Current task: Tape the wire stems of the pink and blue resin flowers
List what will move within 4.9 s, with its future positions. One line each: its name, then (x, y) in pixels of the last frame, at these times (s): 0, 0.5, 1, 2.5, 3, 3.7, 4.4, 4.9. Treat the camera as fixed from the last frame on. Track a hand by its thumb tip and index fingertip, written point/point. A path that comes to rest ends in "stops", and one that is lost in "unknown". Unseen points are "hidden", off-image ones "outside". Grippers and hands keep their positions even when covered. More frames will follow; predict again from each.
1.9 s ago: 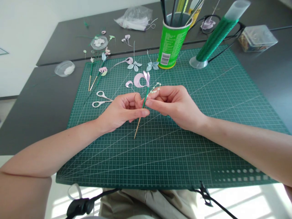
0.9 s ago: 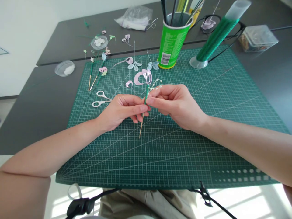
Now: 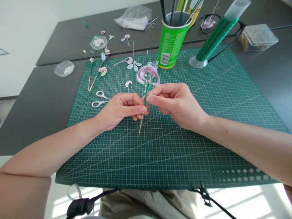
pink flower with bead loop on green-wrapped stick: (146, 97) (145, 99) (145, 98) (146, 97) (146, 98) (145, 99) (137, 93) (134, 88)
left hand: (153, 112)/(142, 112) (155, 118)/(136, 112) (155, 118)/(136, 111) (150, 109)/(147, 110) (152, 111)/(141, 113) (154, 116)/(135, 112) (151, 104)/(134, 104) (145, 98)/(137, 93)
right hand: (140, 101)/(149, 104) (140, 103)/(147, 105) (139, 104)/(147, 106) (140, 100)/(149, 105) (140, 100)/(148, 104) (138, 103)/(147, 105) (146, 88)/(148, 93) (150, 81)/(154, 86)

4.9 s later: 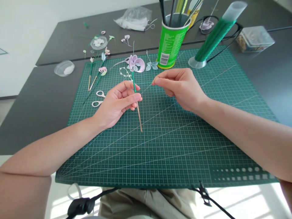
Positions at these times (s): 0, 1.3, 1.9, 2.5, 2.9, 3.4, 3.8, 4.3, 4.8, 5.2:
pink flower with bead loop on green-wrapped stick: (135, 88) (136, 85) (140, 90) (141, 91) (145, 95) (153, 115) (157, 124) (148, 96) (142, 89) (142, 89)
left hand: (146, 97)/(137, 92) (139, 90)/(140, 86) (148, 96)/(142, 93) (145, 97)/(143, 98) (144, 99)/(142, 103) (148, 114)/(148, 120) (151, 123)/(151, 128) (142, 101)/(141, 97) (140, 93)/(140, 93) (141, 93)/(139, 94)
right hand: (150, 81)/(154, 86) (176, 60)/(172, 59) (146, 89)/(145, 91) (147, 92)/(149, 95) (148, 95)/(149, 103) (148, 96)/(150, 101) (147, 97)/(155, 98) (147, 98)/(159, 99) (150, 95)/(156, 97) (146, 95)/(140, 94)

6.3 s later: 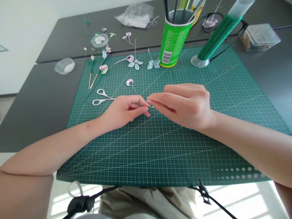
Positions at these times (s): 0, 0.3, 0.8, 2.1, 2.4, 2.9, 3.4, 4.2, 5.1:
pink flower with bead loop on green-wrapped stick: (151, 106) (155, 110) (156, 113) (157, 114) (157, 113) (156, 113) (157, 113) (157, 110) (155, 106)
left hand: (148, 109)/(148, 113) (149, 112)/(149, 114) (149, 114)/(146, 116) (151, 117)/(147, 117) (151, 116)/(148, 117) (150, 116)/(147, 117) (150, 115)/(147, 116) (147, 111)/(148, 117) (143, 106)/(148, 113)
right hand: (151, 98)/(156, 108) (148, 95)/(152, 104) (145, 94)/(152, 99) (144, 95)/(152, 100) (145, 96)/(152, 100) (147, 95)/(152, 100) (143, 97)/(150, 100) (147, 98)/(152, 100) (146, 94)/(153, 97)

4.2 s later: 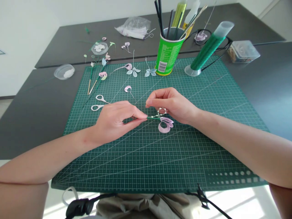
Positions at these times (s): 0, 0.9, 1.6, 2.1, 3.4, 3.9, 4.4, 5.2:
pink flower with bead loop on green-wrapped stick: (154, 117) (152, 113) (152, 111) (143, 98) (139, 95) (141, 96) (147, 112) (150, 117)
left hand: (144, 118)/(145, 123) (141, 114)/(145, 120) (141, 111)/(145, 112) (143, 107)/(140, 103) (142, 103)/(136, 98) (140, 100)/(138, 100) (146, 115)/(143, 118) (147, 117)/(145, 119)
right hand: (144, 106)/(149, 108) (143, 103)/(150, 105) (143, 106)/(149, 108) (144, 104)/(148, 109) (143, 104)/(141, 112) (148, 105)/(142, 106) (150, 106)/(150, 114) (147, 103)/(149, 109)

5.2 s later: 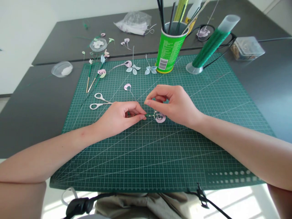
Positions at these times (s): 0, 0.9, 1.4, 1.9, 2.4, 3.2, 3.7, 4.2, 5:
pink flower with bead loop on green-wrapped stick: (150, 116) (152, 119) (152, 119) (154, 119) (144, 98) (141, 95) (139, 95) (146, 101) (145, 111)
left hand: (146, 116)/(145, 118) (148, 120)/(145, 122) (147, 122)/(143, 120) (147, 122)/(146, 120) (146, 107)/(140, 103) (142, 104)/(136, 99) (138, 101)/(137, 100) (144, 107)/(144, 106) (147, 115)/(145, 116)
right hand: (147, 101)/(149, 107) (144, 103)/(148, 107) (143, 107)/(149, 109) (145, 110)/(151, 112) (153, 92)/(152, 95) (141, 103)/(147, 104) (142, 107)/(144, 111) (148, 104)/(151, 115) (146, 105)/(148, 111)

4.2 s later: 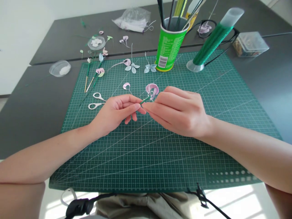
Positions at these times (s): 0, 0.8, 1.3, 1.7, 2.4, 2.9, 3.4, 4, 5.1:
pink flower with bead loop on green-wrapped stick: (145, 100) (144, 110) (145, 113) (146, 113) (149, 117) (151, 118) (150, 109) (146, 99) (144, 98)
left hand: (143, 106)/(143, 106) (146, 115)/(144, 116) (147, 117)/(145, 118) (145, 117)/(144, 117) (143, 118)/(143, 119) (146, 119)/(143, 121) (145, 113)/(143, 113) (144, 107)/(143, 105) (140, 104)/(142, 102)
right hand: (147, 104)/(150, 114) (144, 105)/(147, 111) (144, 106)/(150, 113) (145, 105)/(144, 112) (146, 109)/(150, 114) (146, 110)/(151, 114) (147, 110)/(153, 114) (149, 95)/(147, 100) (147, 84)/(147, 93)

